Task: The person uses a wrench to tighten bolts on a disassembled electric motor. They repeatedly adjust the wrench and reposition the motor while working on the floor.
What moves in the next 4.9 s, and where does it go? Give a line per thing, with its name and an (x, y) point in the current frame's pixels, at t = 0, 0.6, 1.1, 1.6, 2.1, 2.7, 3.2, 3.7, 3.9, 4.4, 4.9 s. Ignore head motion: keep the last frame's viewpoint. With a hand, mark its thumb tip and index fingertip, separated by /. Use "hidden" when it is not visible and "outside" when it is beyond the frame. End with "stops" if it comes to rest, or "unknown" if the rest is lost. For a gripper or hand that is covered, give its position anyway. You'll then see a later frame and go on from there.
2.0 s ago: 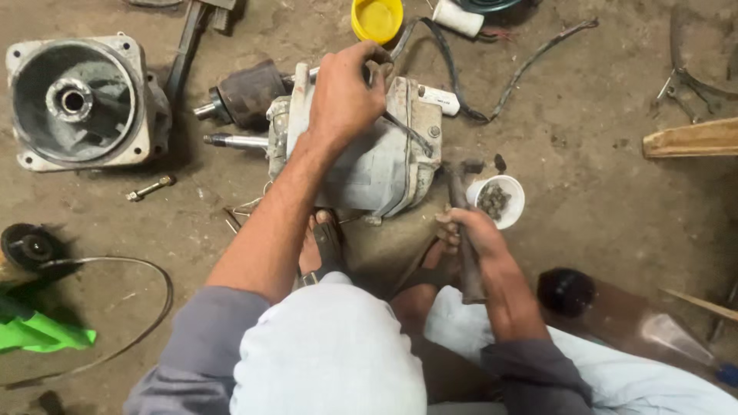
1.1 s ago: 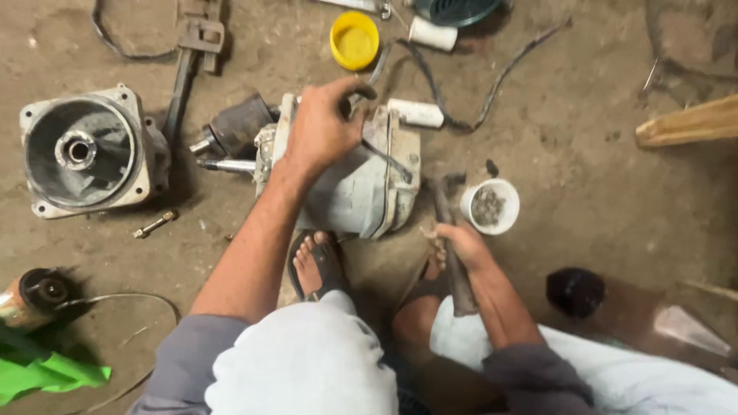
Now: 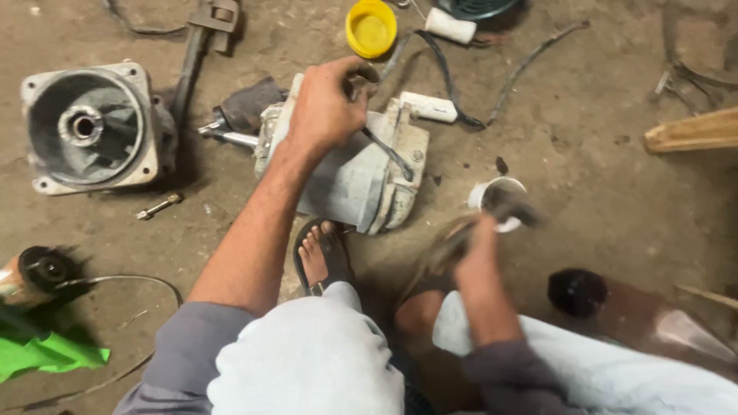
dark metal hammer: (473, 227) (433, 231) (407, 240) stops
grey electric motor with shaft and cable: (346, 165) (343, 168) (343, 171) (348, 164) (350, 163) (353, 163) (361, 162) (364, 161) (364, 160) (365, 166) (346, 127)
left hand: (368, 90)/(370, 75) (360, 101)/(363, 86) (363, 100)/(360, 83) (366, 97)/(369, 78) (370, 94)/(371, 77) (373, 92)/(371, 76) (366, 86)/(370, 71) (370, 85)/(370, 71) (375, 92)/(372, 67) (384, 102)/(385, 78) (369, 111)/(376, 89)
right hand: (467, 208)/(466, 215) (426, 227)/(423, 234) (433, 169)/(442, 175) (419, 119)/(421, 113) (423, 110)/(421, 113) (425, 109)/(421, 114) (432, 109)/(429, 115) (430, 97)/(428, 107) (428, 95)/(424, 108) (430, 110)/(425, 115) (403, 94)/(404, 97)

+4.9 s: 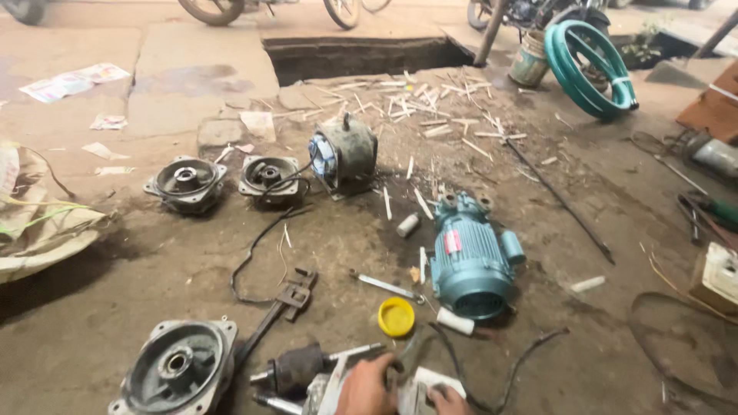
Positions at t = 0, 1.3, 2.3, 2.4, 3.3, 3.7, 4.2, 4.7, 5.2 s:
grey electric motor with shaft and cable: (369, 398) (363, 408) outside outside outside outside outside outside outside
left hand: (391, 387)/(397, 369) (374, 371)/(379, 349) (378, 380)/(381, 366) (380, 383)/(384, 359) (424, 387)/(422, 357) (396, 390)/(398, 368) (373, 390)/(370, 382) outside/(371, 407) outside
right hand: (422, 374)/(424, 376) (416, 387)/(422, 386) (417, 389)/(412, 393) (423, 394)/(422, 397) (445, 382)/(449, 376) (434, 393)/(433, 390) (416, 405)/(421, 395) outside/(424, 411) outside

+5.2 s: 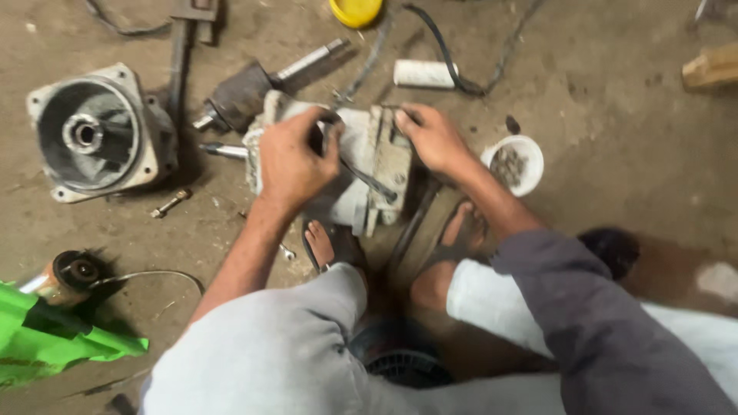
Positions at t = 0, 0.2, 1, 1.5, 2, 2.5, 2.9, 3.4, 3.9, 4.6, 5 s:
grey electric motor with shaft and cable: (334, 165) (336, 164) (334, 163) (334, 165) (341, 165) (347, 164) (356, 159) (357, 153) (349, 165) (320, 157) (327, 165)
left hand: (341, 130)/(333, 122) (340, 128)/(332, 122) (341, 127)/(333, 119) (342, 129)/(332, 118) (346, 129)/(334, 114) (351, 122)/(341, 103) (356, 124)/(344, 102) (350, 118)/(339, 96) (344, 124)/(336, 104) (350, 150)/(345, 146) unknown
right hand: (398, 117)/(403, 107) (398, 127)/(406, 103) (397, 126)/(401, 110) (409, 119)/(412, 111) (422, 114)/(419, 123) (433, 102)/(433, 108) (443, 98)/(438, 110) (438, 105)/(440, 100) (425, 112)/(424, 108) outside outside

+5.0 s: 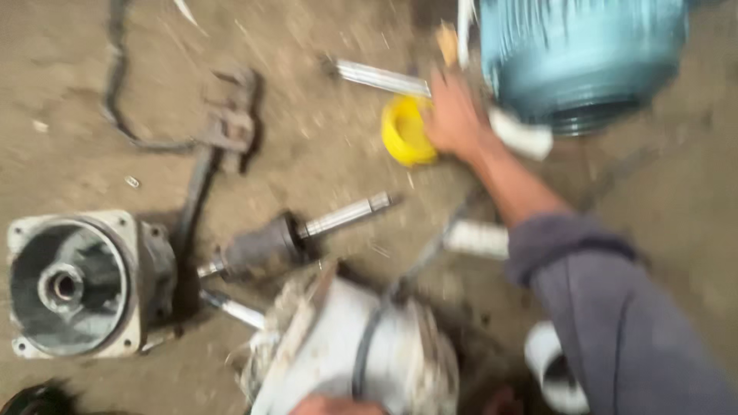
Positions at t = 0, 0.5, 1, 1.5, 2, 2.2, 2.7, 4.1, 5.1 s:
long silver ring wrench: (390, 81) (413, 131) (564, 192) outside outside outside outside (488, 280) outside
grey electric motor with shaft and cable: (359, 390) (364, 383) (372, 389) (364, 391) (362, 364) (363, 365) (363, 370) (364, 370) (374, 351)
right hand: (424, 117)/(432, 76) (437, 156)/(441, 130) (500, 166)/(542, 137) outside outside outside outside (494, 220)/(485, 232) outside

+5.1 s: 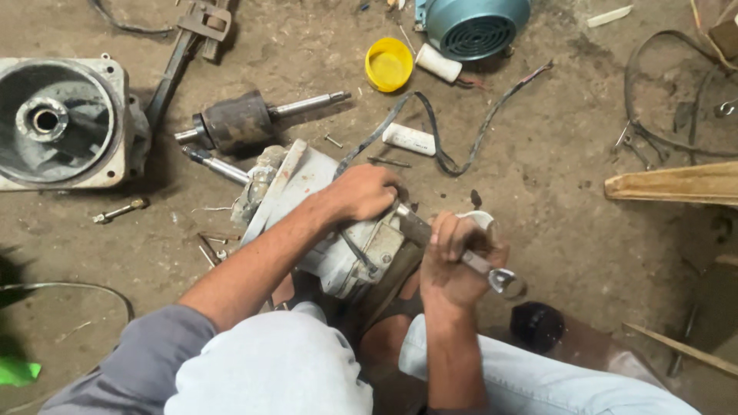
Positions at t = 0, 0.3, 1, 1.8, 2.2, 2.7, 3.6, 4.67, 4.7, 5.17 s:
long silver ring wrench: (455, 247) (473, 205) (443, 174) (468, 227) (460, 239) (466, 193) (430, 176) (441, 218) (439, 210) (432, 159)
grey electric motor with shaft and cable: (326, 219) (322, 220) (322, 223) (322, 220) (321, 219) (322, 219) (325, 207) (317, 200) (317, 194) (316, 175)
left hand: (390, 195)/(400, 192) (389, 196)/(400, 190) (385, 193)/(391, 183) (387, 198)/(401, 194) (387, 198)/(400, 192) (384, 184)/(398, 176) (393, 223)/(397, 194) (385, 213)/(396, 186) (383, 212)/(395, 186) (377, 201)/(386, 188)
right hand: (503, 227)/(459, 253) (532, 187)/(480, 196) (451, 128)/(445, 140) (532, 217)/(483, 234) (513, 234)/(463, 249) (498, 152)/(474, 170) (467, 116)/(445, 137) (464, 199)/(443, 200) (468, 189)/(445, 191) (452, 95)/(452, 114)

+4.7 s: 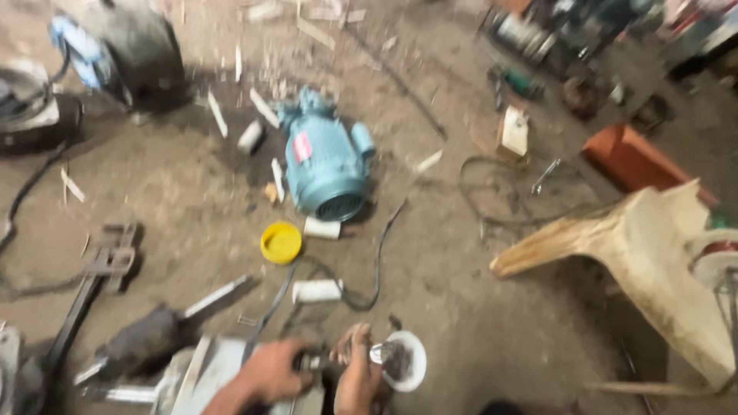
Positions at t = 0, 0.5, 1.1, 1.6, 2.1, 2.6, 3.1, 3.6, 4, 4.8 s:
long silver ring wrench: (352, 356) (342, 309) (341, 295) (373, 314) (363, 367) (353, 379) (348, 375) (354, 349) (341, 314) (344, 298)
grey electric motor with shaft and cable: (239, 386) (239, 365) (230, 352) (221, 340) (248, 409) outside (249, 412) (250, 404) outside outside
left hand: (308, 379)/(314, 347) (305, 367)/(312, 350) (361, 293)/(357, 266) (381, 304)/(363, 271) (318, 378)/(319, 350) (315, 381)/(318, 349) (314, 381)/(317, 350) (310, 380)/(319, 350) (313, 383)/(316, 363) (291, 356)/(301, 351)
right hand: (368, 328)/(352, 337) (338, 254)/(345, 266) (329, 256)/(327, 279) (370, 268)/(366, 291) (398, 334)/(376, 348) (372, 351)/(351, 373) (370, 357)/(346, 373) (360, 301)/(354, 320) (326, 265)/(335, 278) (338, 249)/(337, 263)

